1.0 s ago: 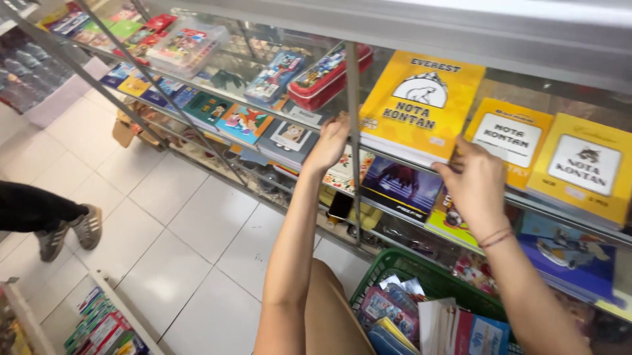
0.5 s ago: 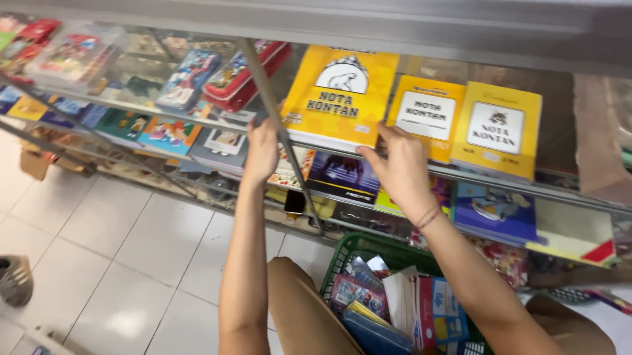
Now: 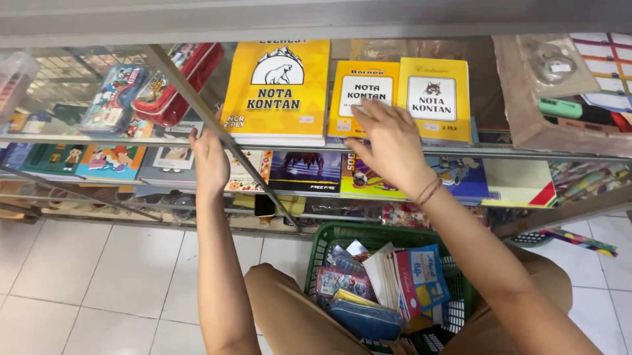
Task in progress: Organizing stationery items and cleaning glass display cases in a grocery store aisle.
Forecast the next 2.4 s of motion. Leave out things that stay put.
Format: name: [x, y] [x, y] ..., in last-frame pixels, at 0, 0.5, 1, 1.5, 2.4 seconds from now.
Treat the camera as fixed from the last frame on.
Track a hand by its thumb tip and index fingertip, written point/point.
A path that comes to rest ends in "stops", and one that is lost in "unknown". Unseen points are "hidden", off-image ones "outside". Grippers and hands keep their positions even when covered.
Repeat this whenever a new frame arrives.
small yellow Exclusive receipt book stack: [434, 100] [434, 100] [431, 99] [426, 97] [420, 84]
left hand: [211, 129]/[222, 110] [213, 126]/[227, 107] [214, 125]/[227, 107] [212, 126]/[225, 106] [387, 275]/[385, 262]
right hand: [350, 142]/[355, 110] [353, 142]/[350, 125] [424, 126]/[460, 89] [421, 128]/[452, 98] [509, 273]/[524, 259]

